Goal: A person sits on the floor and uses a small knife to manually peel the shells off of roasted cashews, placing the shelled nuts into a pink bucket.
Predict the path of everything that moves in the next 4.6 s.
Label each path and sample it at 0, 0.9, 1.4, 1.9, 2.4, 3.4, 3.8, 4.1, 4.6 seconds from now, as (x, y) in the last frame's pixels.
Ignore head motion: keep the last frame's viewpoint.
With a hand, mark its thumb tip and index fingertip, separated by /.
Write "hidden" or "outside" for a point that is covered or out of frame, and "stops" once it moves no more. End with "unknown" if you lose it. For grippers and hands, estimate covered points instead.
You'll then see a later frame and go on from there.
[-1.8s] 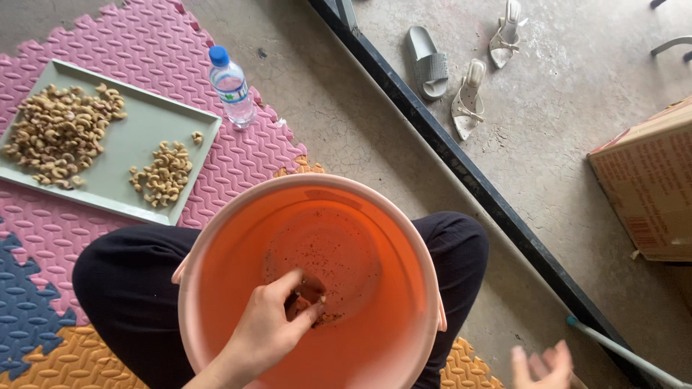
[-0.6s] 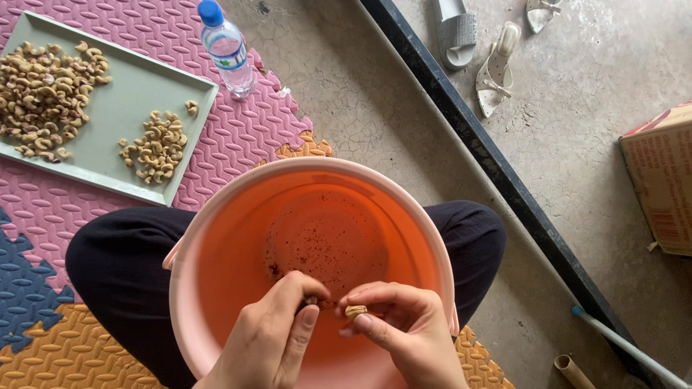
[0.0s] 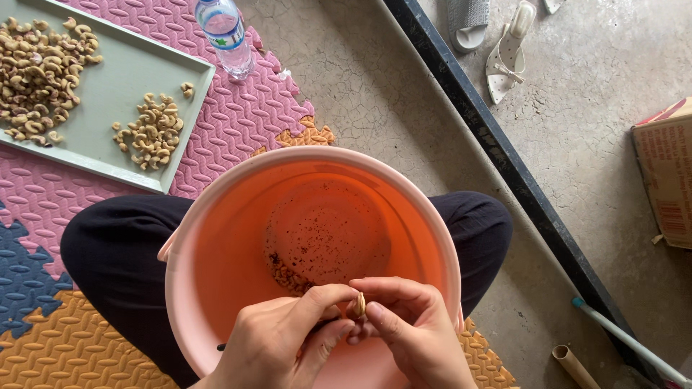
small black-handled knife: (290, 331) (286, 330) (293, 333) (287, 334) (303, 317) (310, 312) (313, 325) (319, 324) (321, 324)
pale cashew nut: (360, 306) (358, 317) (360, 316) (358, 319) (353, 318) (356, 316) (359, 307) (355, 314) (354, 316)
left hand: (344, 319)/(352, 295) (341, 320)/(345, 318) (342, 324)/(348, 319) (340, 325)/(350, 321) (347, 329)/(345, 307) (325, 319)/(331, 259) (327, 341)/(327, 288) (336, 329)/(334, 298) (335, 339)/(336, 309)
right hand: (367, 310)/(352, 287) (361, 323)/(347, 300) (365, 321)/(347, 299) (363, 322)/(345, 303) (355, 327)/(348, 279) (360, 327)/(350, 303) (359, 323)/(353, 295) (357, 330)/(352, 302) (354, 333)/(352, 306)

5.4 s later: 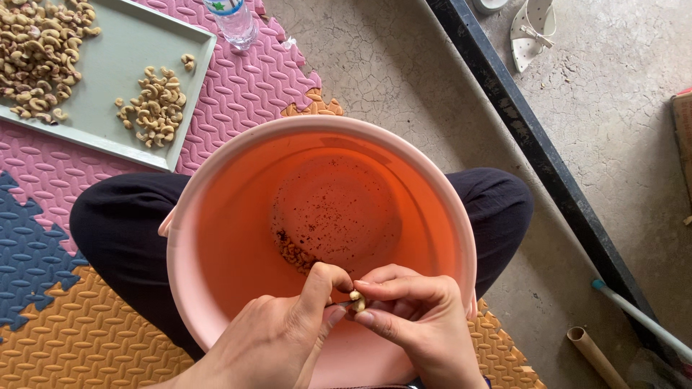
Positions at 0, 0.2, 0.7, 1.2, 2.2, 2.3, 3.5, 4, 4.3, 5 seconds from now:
left hand: (346, 317)/(340, 291) (345, 318)/(339, 290) (342, 327)/(339, 296) (338, 340)/(341, 297) (323, 344)/(342, 296) (327, 342)/(342, 296) (336, 338)/(344, 296) (329, 344)/(343, 299) (340, 331)/(342, 296) (336, 330)/(340, 294)

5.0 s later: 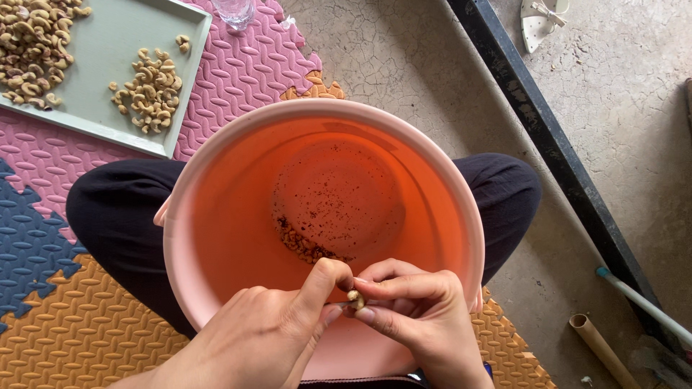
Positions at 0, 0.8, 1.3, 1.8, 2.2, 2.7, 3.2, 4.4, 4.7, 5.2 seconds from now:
small black-handled knife: (331, 305) (316, 302) (62, 165) (27, 75) (247, 259) (264, 289) (277, 302) (340, 281) (329, 267) (336, 262)
pale cashew nut: (356, 299) (357, 285) hidden hidden hidden hidden hidden hidden hidden hidden
left hand: (337, 321)/(341, 285) (341, 317)/(336, 264) (127, 133)/(124, 138) (98, 85)/(91, 74) (282, 267)/(287, 272) (310, 306)/(307, 311) (310, 315)/(314, 330) (352, 285)/(374, 243) (352, 264)/(372, 222) (351, 265)/(365, 221)
right hand: (358, 316)/(356, 294) (356, 300)/(352, 268) (335, 292)/(340, 253) (367, 254)/(379, 199) (348, 288)/(354, 247) (333, 231)/(323, 231) (338, 261)/(338, 250) (380, 271)/(386, 246) (378, 253)/(387, 230) (375, 255)/(386, 239)

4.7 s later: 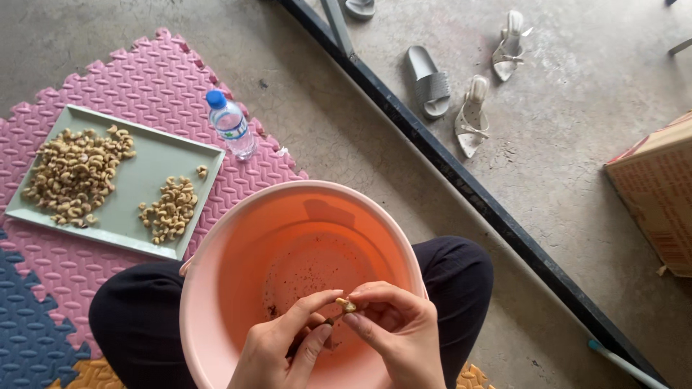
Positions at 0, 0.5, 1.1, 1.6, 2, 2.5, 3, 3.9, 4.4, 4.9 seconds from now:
small black-handled knife: (308, 331) (313, 325) (295, 337) (308, 338) (313, 339) (285, 359) (297, 353) (319, 343) hidden hidden
cashew nut with skin patches: (346, 305) (347, 306) (345, 305) (348, 311) (348, 318) (348, 318) (350, 314) (356, 321) (354, 321) (354, 314)
left hand: (326, 327)/(339, 294) (324, 327)/(332, 293) (317, 325)/(331, 292) (317, 341)/(333, 309) (321, 342)/(335, 314) (316, 343)/(337, 310) (323, 340)/(342, 313) (326, 346)/(341, 318) (326, 345)/(340, 317) (325, 339)/(342, 312)
right hand: (345, 318)/(350, 299) (344, 321)/(351, 307) (343, 322)/(350, 309) (350, 319)/(347, 298) (353, 322)/(349, 303) stops

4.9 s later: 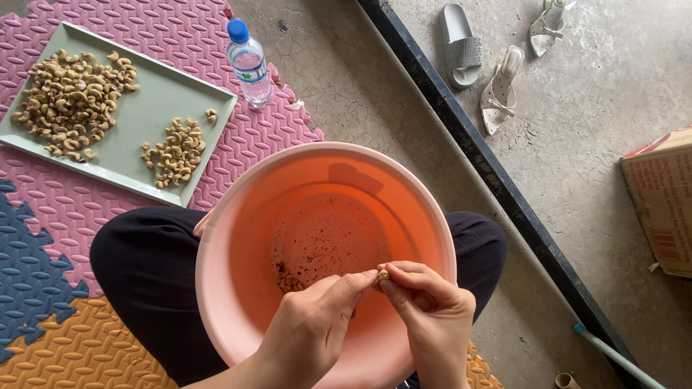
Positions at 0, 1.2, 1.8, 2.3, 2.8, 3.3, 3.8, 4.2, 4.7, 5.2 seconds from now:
right hand: (381, 287)/(386, 272) (381, 289)/(384, 275) (382, 290)/(383, 275) (381, 291)/(383, 276) (380, 293)/(385, 277) (382, 290)/(384, 272) (389, 291)/(387, 272) stops

